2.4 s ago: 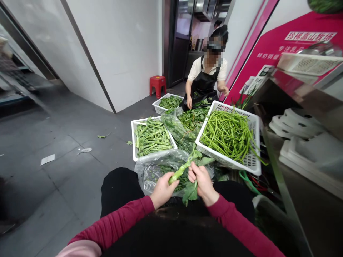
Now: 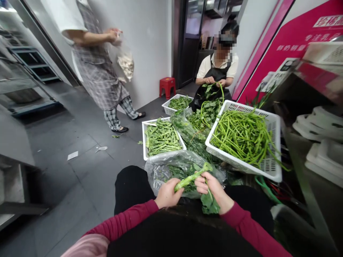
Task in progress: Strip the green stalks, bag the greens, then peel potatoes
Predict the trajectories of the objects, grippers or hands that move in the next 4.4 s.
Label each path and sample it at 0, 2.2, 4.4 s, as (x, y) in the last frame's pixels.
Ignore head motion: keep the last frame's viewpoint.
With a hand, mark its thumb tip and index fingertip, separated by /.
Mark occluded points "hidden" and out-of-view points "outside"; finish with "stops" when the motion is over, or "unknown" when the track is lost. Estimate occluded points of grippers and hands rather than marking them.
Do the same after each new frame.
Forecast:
thick green stalk: (190, 179) (165, 175) (169, 111)
left hand: (182, 188)/(183, 184) (168, 178)/(168, 179) (173, 113)/(170, 116)

